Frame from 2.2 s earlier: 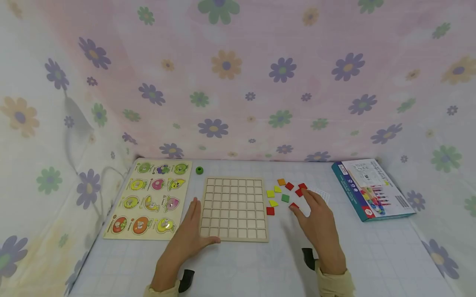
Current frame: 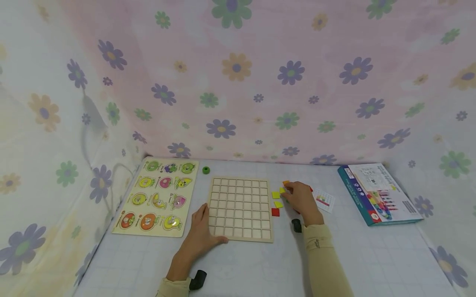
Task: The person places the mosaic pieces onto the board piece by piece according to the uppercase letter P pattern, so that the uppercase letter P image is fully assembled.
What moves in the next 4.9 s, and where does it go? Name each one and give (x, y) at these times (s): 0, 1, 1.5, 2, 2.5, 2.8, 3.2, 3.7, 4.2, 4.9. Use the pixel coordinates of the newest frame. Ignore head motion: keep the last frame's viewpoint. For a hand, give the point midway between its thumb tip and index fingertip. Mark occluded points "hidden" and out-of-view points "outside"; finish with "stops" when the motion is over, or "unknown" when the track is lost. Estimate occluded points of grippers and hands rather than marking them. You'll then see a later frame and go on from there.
yellow square mosaic tile: (283, 191) (282, 190) (282, 189) (280, 186) (269, 186) (261, 186) (253, 188) (248, 188) stops
right hand: (288, 192) (285, 191) (285, 192) (284, 187) (270, 188) (263, 189) (254, 190) (250, 191) stops

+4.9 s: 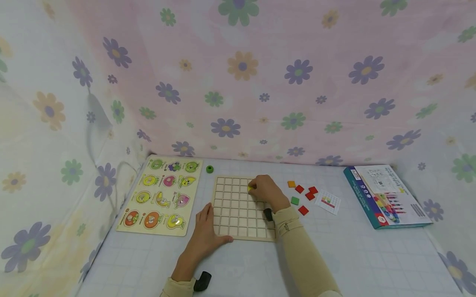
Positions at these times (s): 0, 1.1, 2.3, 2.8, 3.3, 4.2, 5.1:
orange square mosaic tile: (292, 184) (292, 184) (291, 184) (291, 183) (291, 184) (289, 184) (271, 183)
right hand: (252, 189) (251, 191) (291, 184) (296, 184) (296, 185) (293, 186) (275, 184)

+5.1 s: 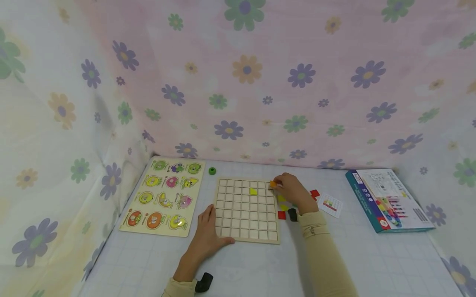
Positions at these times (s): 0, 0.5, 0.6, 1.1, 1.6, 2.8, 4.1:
orange square mosaic tile: (273, 185) (261, 185) (260, 185) (249, 189) (245, 190) stops
right hand: (277, 187) (266, 187) (264, 188) (255, 190) (250, 192) (248, 192) (254, 188)

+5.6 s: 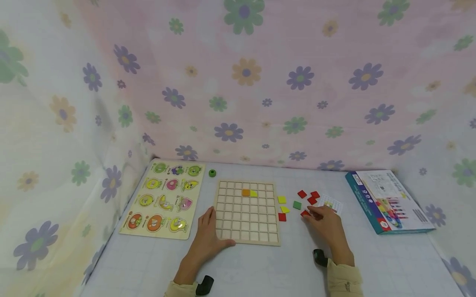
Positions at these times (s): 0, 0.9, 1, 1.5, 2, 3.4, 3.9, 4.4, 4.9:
red square mosaic tile: (305, 214) (306, 215) (306, 214) (305, 214) (305, 214) (278, 195) (266, 193) (257, 190) (249, 189)
right hand: (309, 213) (311, 218) (310, 218) (311, 219) (310, 219) (283, 200) (271, 197) (262, 194) (254, 193)

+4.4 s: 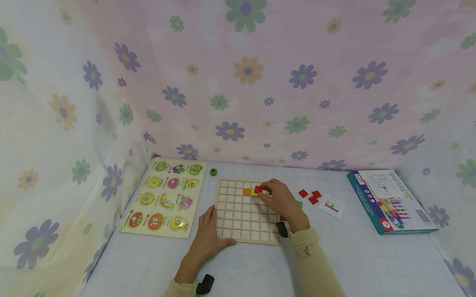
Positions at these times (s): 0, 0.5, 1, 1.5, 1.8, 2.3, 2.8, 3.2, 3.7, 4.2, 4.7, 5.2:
red square mosaic tile: (258, 190) (250, 189) (244, 189) (241, 189) stops
right hand: (263, 194) (255, 192) (248, 191) (245, 191) (244, 191) (243, 192) (242, 192) (240, 193) (242, 187) (281, 188) (307, 195) (311, 197)

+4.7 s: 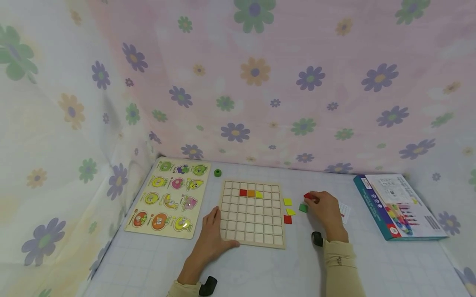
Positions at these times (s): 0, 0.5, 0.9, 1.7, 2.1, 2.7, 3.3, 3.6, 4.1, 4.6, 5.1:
red square mosaic tile: (308, 196) (308, 196) (308, 196) (306, 196) (306, 196) (302, 194) (291, 192) (283, 191) (265, 193) (247, 197) (243, 200)
right hand: (312, 198) (316, 200) (315, 200) (314, 200) (313, 200) (308, 197) (297, 194) (288, 194) (270, 196) (252, 199) (248, 200)

